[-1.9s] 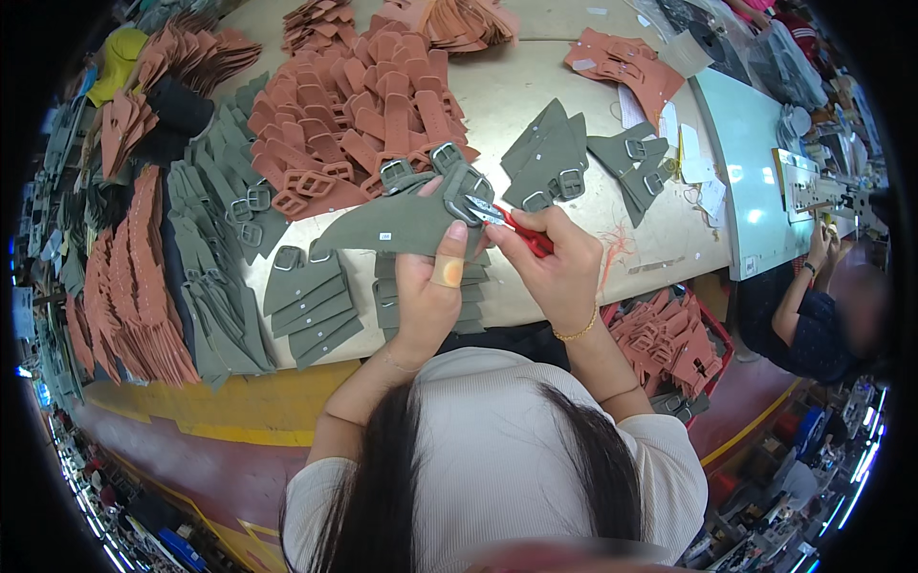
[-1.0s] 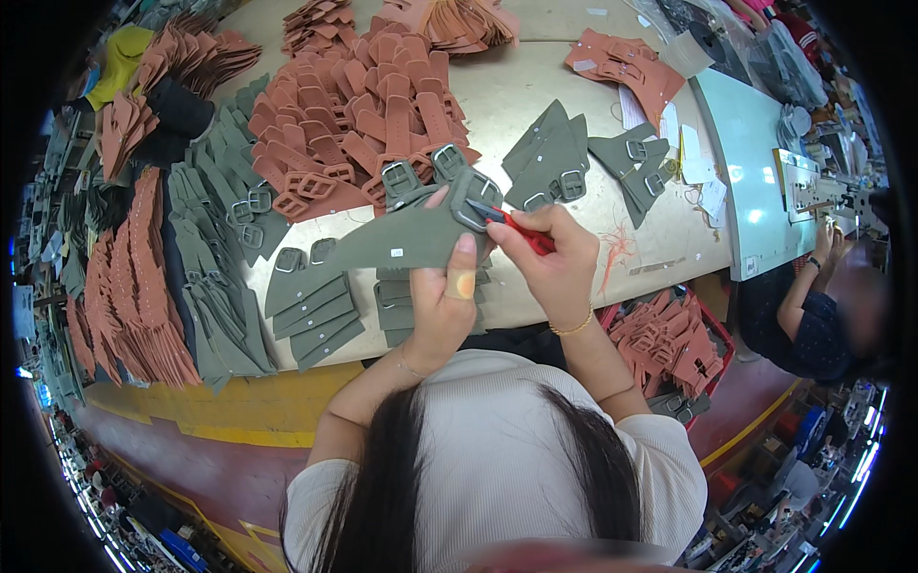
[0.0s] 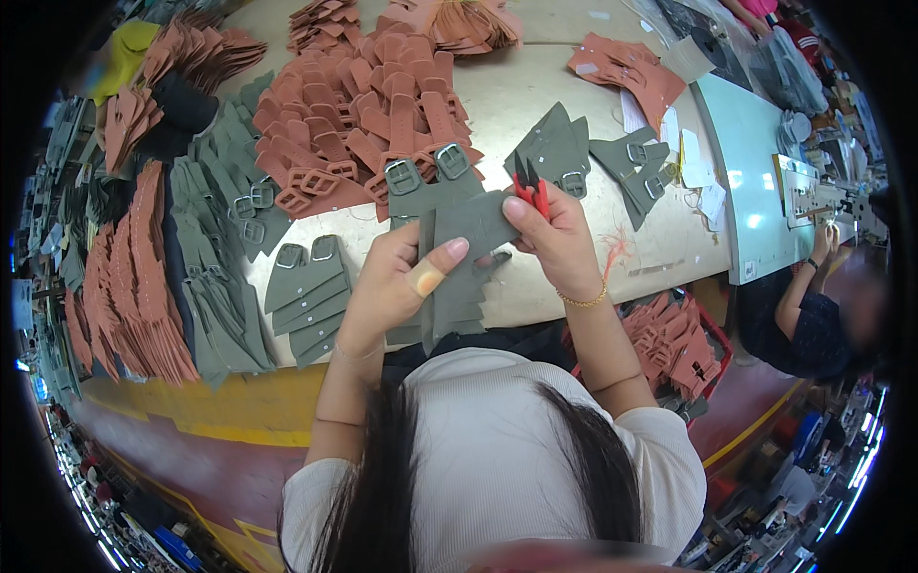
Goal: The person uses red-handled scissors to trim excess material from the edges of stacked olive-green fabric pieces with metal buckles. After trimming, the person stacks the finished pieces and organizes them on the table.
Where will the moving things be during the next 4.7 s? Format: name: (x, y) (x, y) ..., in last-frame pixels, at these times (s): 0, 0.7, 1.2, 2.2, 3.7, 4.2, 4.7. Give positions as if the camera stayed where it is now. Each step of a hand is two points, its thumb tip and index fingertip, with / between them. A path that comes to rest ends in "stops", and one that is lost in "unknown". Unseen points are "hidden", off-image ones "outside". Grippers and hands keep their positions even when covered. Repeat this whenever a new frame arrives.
red-handled scissors: (531, 191) (511, 229) (512, 232) (518, 232) (594, 163) (590, 179) (581, 196)
olive-green buckled fabric piece: (462, 241) (445, 274) (447, 280) (430, 262) (306, 260) (294, 263) (294, 263)
olive-green buckled fabric piece: (545, 150) (545, 150) (545, 150) (545, 150) (545, 150) (577, 151) (511, 222)
left hand: (461, 242)/(463, 227) (449, 238)/(460, 258) (455, 239)/(462, 260) (439, 185)/(456, 197) (338, 260)/(315, 235) (382, 226)/(368, 194) (480, 243)/(453, 179)
right hand: (509, 206)/(508, 208) (518, 250)/(504, 217) (521, 251)/(510, 222) (525, 249)/(517, 220) (572, 172)/(593, 171) (568, 179)/(585, 186) (539, 209)/(557, 198)

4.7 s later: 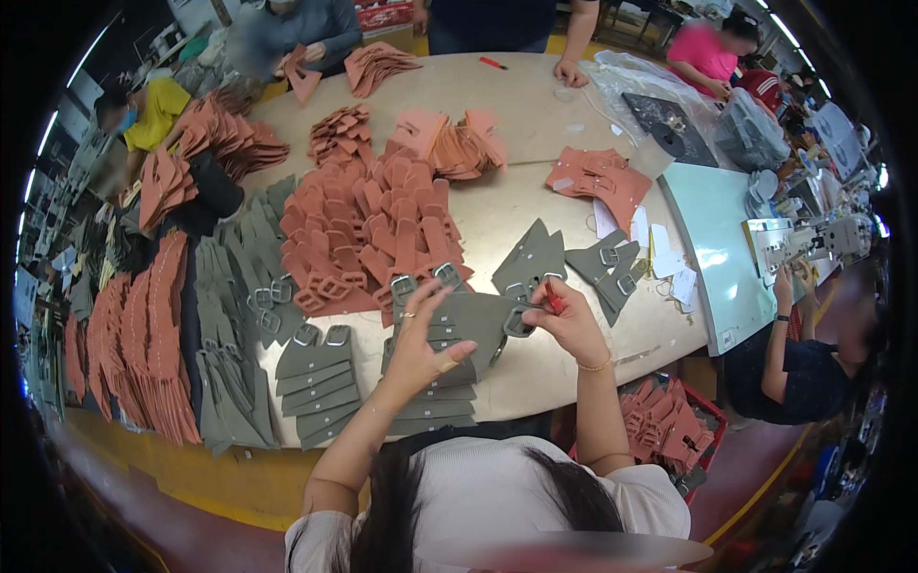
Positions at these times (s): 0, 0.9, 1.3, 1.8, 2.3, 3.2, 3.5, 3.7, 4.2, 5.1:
red-handled scissors: (554, 302) (505, 172) (491, 297) (475, 299) (477, 295) (480, 299) (520, 271) (511, 300) (490, 316) (487, 314)
olive-green buckled fabric piece: (476, 324) (390, 325) (391, 316) (387, 313) (387, 310) (412, 314) (403, 309) (403, 312) (380, 303) (377, 304)
left hand: (470, 346)/(448, 293) (385, 312)/(402, 302) (393, 305)/(414, 293) (433, 316)/(432, 300) (440, 314)/(437, 294) (447, 323)/(424, 286) (420, 312)/(422, 285) (372, 291)/(411, 272) (425, 325)/(403, 273) (433, 327)/(412, 277)
right hand: (519, 316)/(534, 305) (501, 192)/(502, 173) (478, 310)/(493, 284) (467, 311)/(483, 289) (466, 308)/(485, 286) (472, 308)/(487, 287) (517, 286)/(517, 273) (495, 308)/(508, 291) (489, 326)/(499, 303) (486, 328)/(496, 302)

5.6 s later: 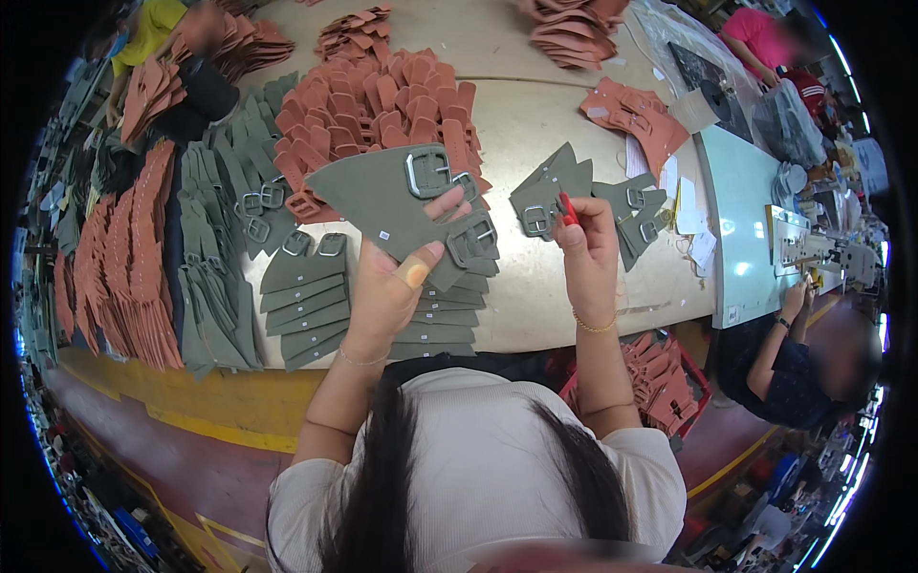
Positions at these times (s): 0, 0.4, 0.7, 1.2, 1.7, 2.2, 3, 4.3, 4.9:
red-handled scissors: (567, 208) (500, 255) (573, 273) (530, 285) (526, 282) (539, 222) (522, 223) (526, 251) (524, 249)
olive-green buckled fabric piece: (394, 203) (401, 215) (386, 214) (456, 232) (471, 270) (452, 296) (437, 312) (462, 299) (458, 304)
left hand: (440, 243)/(430, 185) (444, 241)/(432, 187) (424, 234)/(411, 180) (441, 221)/(455, 216) (432, 245)/(404, 192) (445, 233)/(469, 238) (444, 247)/(471, 278) (448, 257)/(474, 270) (453, 259)/(476, 285)
right hand: (548, 232)/(562, 204) (471, 254)/(482, 241) (518, 264)/(522, 265) (500, 266)/(497, 235) (493, 272)/(494, 254) (508, 238)/(527, 199) (516, 240)/(517, 210) (522, 269)/(529, 227) (524, 267)/(525, 231)

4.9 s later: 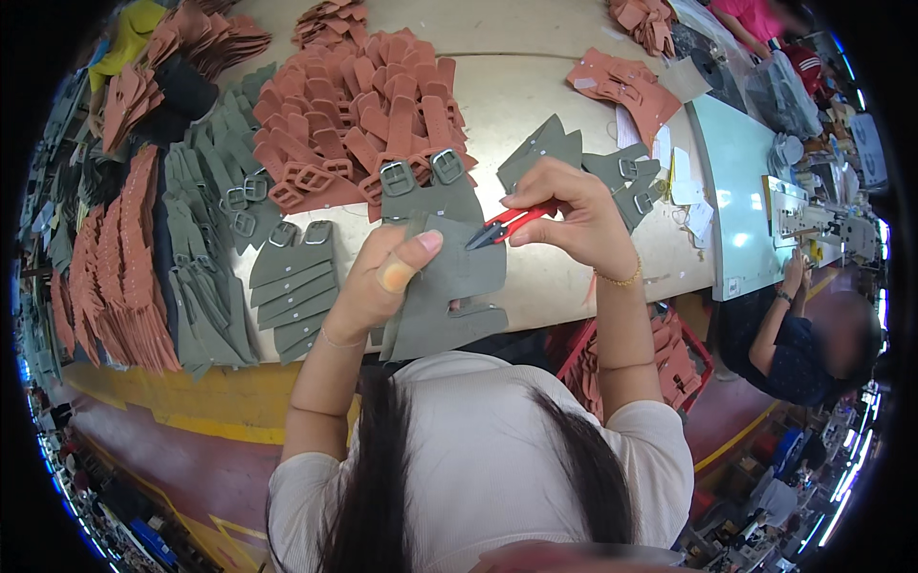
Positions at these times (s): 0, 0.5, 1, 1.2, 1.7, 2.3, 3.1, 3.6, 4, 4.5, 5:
red-handled scissors: (511, 223) (512, 220) (537, 194) (531, 209) (509, 225) (504, 226) (598, 182) (573, 166) (546, 160) (490, 204) (493, 198)
olive-green buckled fabric piece: (438, 284) (432, 278) (434, 252) (432, 237) (429, 234) (395, 249) (300, 251) (290, 247) stops
olive-green buckled fabric piece: (539, 149) (539, 149) (539, 149) (539, 149) (539, 149) (539, 149) (539, 149) (527, 173) (464, 216) (432, 200) (433, 199)
left hand: (435, 237)/(462, 263) (440, 227)/(462, 257) (401, 184)/(446, 199) (379, 178)/(434, 181) (366, 184)/(429, 179) (401, 207)/(420, 183) (320, 254)/(305, 225) (413, 228)/(400, 184) (477, 204)/(483, 191) (429, 178)/(447, 163) (423, 179)/(427, 168)
right hand: (512, 242)/(510, 204) (513, 235)/(510, 203) (528, 213)/(530, 177) (524, 230)/(533, 194) (503, 244)/(510, 205) (505, 238)/(510, 207) (576, 181)/(596, 175) (549, 170)/(556, 167) (519, 183)/(535, 158) (478, 214)/(503, 196) (477, 206)/(506, 195)

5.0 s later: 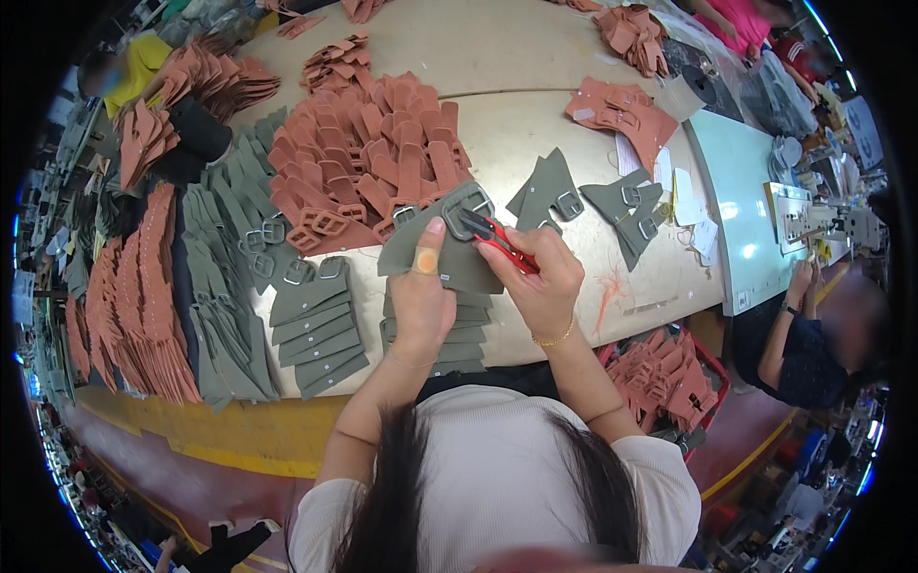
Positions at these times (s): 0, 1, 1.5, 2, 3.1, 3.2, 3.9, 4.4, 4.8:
red-handled scissors: (499, 239) (506, 238) (566, 208) (526, 250) (548, 227) (557, 225) (567, 212) (531, 238) (516, 231)
olive-green buckled fabric piece: (442, 246) (455, 244) (458, 244) (432, 236) (421, 246) (423, 247) (419, 244) (466, 275) (435, 288)
left hand: (433, 225)/(436, 214) (451, 230)/(460, 213) (429, 224)/(451, 200) (398, 225)/(440, 200) (378, 244)/(419, 213) (379, 244)/(420, 213) (376, 240)/(421, 215) (438, 239)/(402, 206) (432, 247)/(454, 253)
right hand: (485, 247)/(511, 236) (490, 240)/(514, 235) (555, 222)/(555, 201) (513, 256)/(524, 236) (524, 238)/(534, 213) (519, 235)/(533, 206) (552, 217)/(547, 201) (501, 254)/(496, 230) (511, 249)/(499, 210)

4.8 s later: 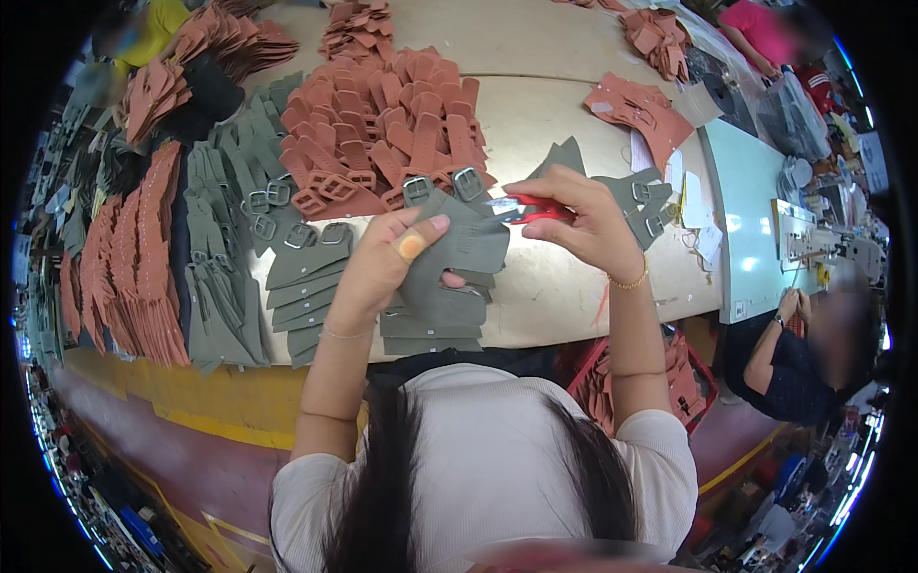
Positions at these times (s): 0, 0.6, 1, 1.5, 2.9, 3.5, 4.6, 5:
red-handled scissors: (531, 209) (516, 225) (522, 225) (513, 258) (506, 265) (552, 225) (558, 207) (551, 169)
olive-green buckled fabric piece: (445, 258) (448, 275) (447, 279) (439, 259) (465, 255) (266, 228) (311, 238) (311, 238)
olive-green buckled fabric piece: (561, 159) (561, 159) (561, 159) (561, 159) (561, 159) (561, 159) (498, 228) (462, 234)
left hand: (446, 216)/(465, 225) (459, 229)/(471, 240) (460, 225)/(471, 238) (440, 189)/(460, 191) (470, 185)/(489, 190) (311, 236)/(302, 207) (495, 233)/(480, 171) (468, 203)/(470, 192)
right hand: (524, 226)/(516, 186) (517, 241)/(506, 218) (523, 233)/(513, 212) (519, 278)/(507, 240) (508, 274)/(499, 245) (563, 229)/(548, 216) (540, 229)/(550, 211) (519, 191)/(539, 162)

